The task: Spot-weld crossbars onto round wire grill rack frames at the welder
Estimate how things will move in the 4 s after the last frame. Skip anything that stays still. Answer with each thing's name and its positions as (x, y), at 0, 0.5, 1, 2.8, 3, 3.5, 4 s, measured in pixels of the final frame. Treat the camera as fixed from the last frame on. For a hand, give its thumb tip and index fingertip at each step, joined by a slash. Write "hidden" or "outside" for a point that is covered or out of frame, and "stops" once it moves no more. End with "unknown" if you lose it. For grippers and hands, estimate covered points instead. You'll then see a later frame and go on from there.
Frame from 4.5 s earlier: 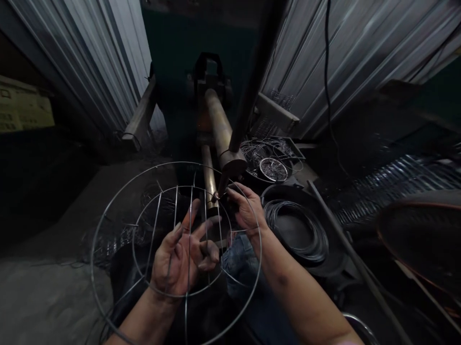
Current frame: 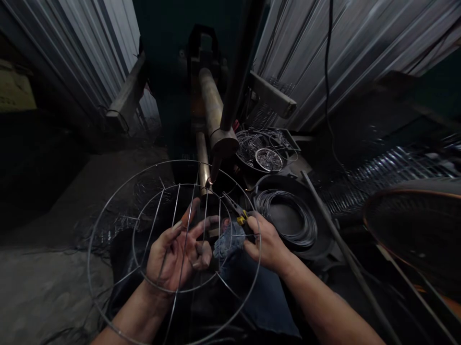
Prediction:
round wire grill rack: (176, 241) (172, 242) (171, 241) (175, 218) (172, 227) (168, 226) (165, 219)
yellow-handled pliers: (241, 217) (240, 220) (241, 223) hidden (336, 242) stops
left hand: (184, 221)/(199, 200) (180, 222)/(198, 201) (182, 223)/(199, 200) (179, 212)/(193, 191) (182, 210)/(195, 188) (169, 201)/(190, 188) (166, 194)/(189, 184)
right hand: (247, 239)/(248, 236) (249, 241)/(251, 238) (248, 255)/(242, 241) (329, 248)/(328, 247) (294, 221)/(291, 214) (217, 182)/(220, 178) (221, 176)/(226, 173)

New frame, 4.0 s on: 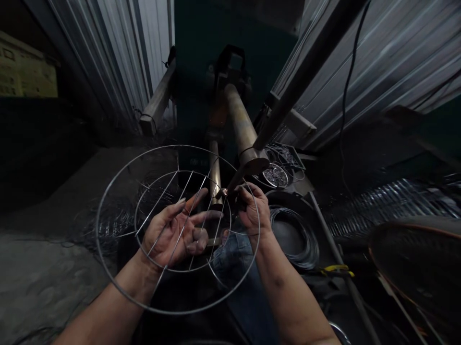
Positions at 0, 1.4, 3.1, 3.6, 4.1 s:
round wire grill rack: (180, 225) (182, 211) hidden (185, 214) (177, 223)
left hand: (186, 200)/(207, 192) (185, 189)/(207, 183) unknown
right hand: (239, 188)/(242, 186) (239, 184)/(239, 185) (230, 230)/(231, 222) (245, 201)/(243, 194) (240, 192)/(241, 190)

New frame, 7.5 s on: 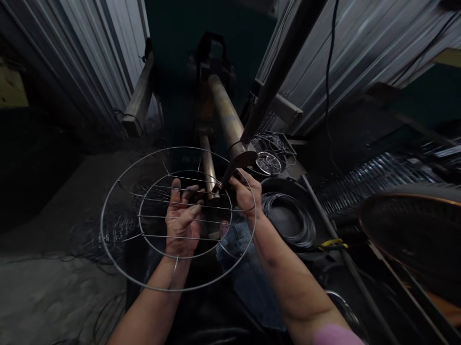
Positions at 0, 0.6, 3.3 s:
round wire grill rack: (183, 216) (184, 214) outside
right hand: (229, 177)/(227, 172) (246, 210)/(247, 203) (222, 274)/(223, 264)

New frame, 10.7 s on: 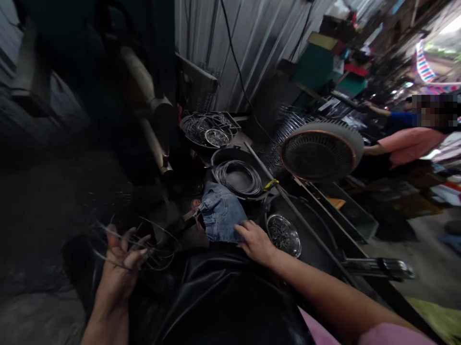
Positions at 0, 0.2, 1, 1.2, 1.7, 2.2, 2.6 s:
round wire grill rack: (137, 244) (131, 244) (135, 257) (141, 247) (128, 211) (134, 220) (135, 214)
left hand: (147, 248)/(118, 221) (145, 251)/(111, 226) (114, 276)/(132, 218) (123, 261)/(139, 211) (113, 197)/(135, 181) (132, 187)/(130, 167) (141, 190)/(139, 171)
right hand: (242, 241)/(234, 233) (240, 243)/(234, 239) (192, 223)/(187, 219) (191, 207)/(187, 204) (177, 171)/(178, 179) (170, 161)/(167, 165) (170, 161)/(170, 164)

